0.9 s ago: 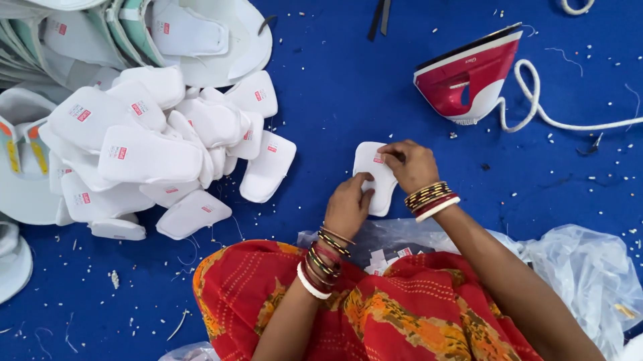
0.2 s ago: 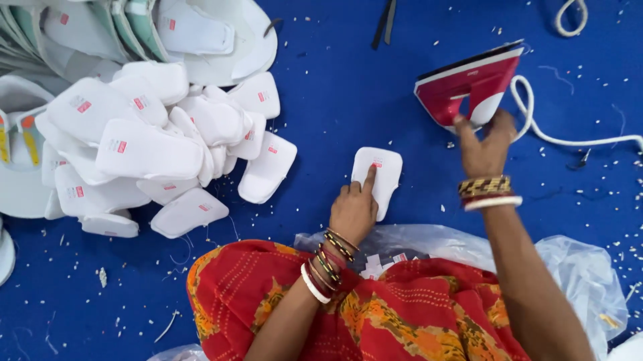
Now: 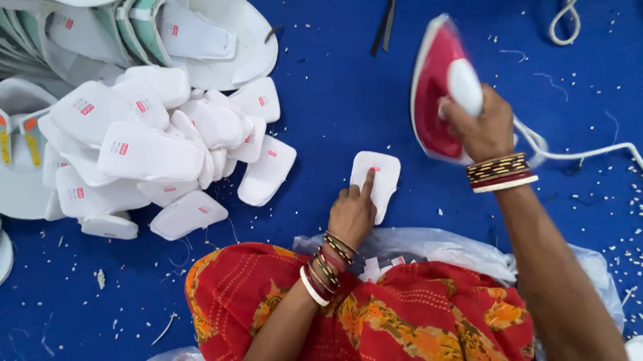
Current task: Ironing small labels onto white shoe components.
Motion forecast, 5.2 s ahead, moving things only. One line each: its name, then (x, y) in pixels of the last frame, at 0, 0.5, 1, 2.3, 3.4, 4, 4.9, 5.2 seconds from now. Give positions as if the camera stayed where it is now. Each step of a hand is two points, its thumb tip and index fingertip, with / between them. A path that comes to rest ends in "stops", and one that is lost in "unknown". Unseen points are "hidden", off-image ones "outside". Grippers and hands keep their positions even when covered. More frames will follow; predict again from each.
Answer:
red and white electric iron: (447, 92) (406, 153) (392, 161) (462, 117) (463, 111) stops
white shoe tongue: (375, 186) (374, 187) (372, 193) (158, 179) (166, 157) stops
white shoe tongue: hidden hidden hidden hidden (616, 291) (371, 195) (376, 188) (378, 186)
small red and white label: (376, 168) (376, 169) hidden (143, 157) (137, 152) stops
left hand: (370, 202)/(369, 169) (370, 201)/(372, 168) (370, 197)/(347, 192) (144, 195)/(125, 204) (362, 190)/(366, 166) (359, 197)/(349, 160) (376, 209)/(383, 177) (373, 211)/(378, 179)
right hand: (437, 106)/(454, 104) (378, 151)/(408, 144) (363, 163)/(388, 149) (454, 141)/(470, 120) (566, 262)/(557, 230) (366, 189)/(361, 173) (389, 175)/(395, 171) (431, 160)/(466, 152)

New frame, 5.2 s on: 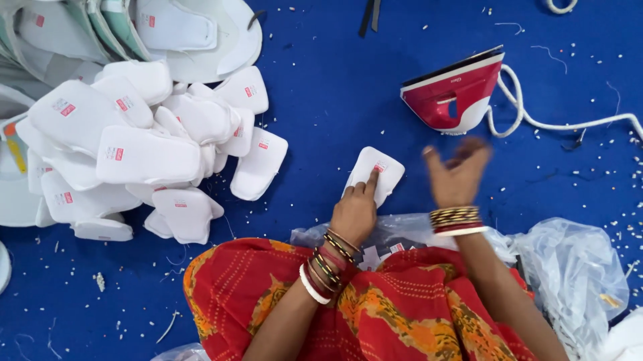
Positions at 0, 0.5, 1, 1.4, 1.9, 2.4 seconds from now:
red and white electric iron: (454, 93) (406, 151) (402, 150) (385, 155) (390, 167) (423, 69)
white shoe tongue: (374, 178) (372, 181) (373, 187) (368, 192) (367, 195) (196, 149)
left hand: (370, 203)/(373, 170) (370, 203)/(373, 170) (353, 188)/(353, 188) (366, 199)/(340, 195) (366, 200)/(343, 198) (209, 179)/(201, 186)
right hand: (425, 149)/(461, 137) (386, 150)/(419, 141) (376, 157)/(406, 149) (357, 161)/(383, 150) (365, 175)/(392, 160) (416, 98)/(439, 81)

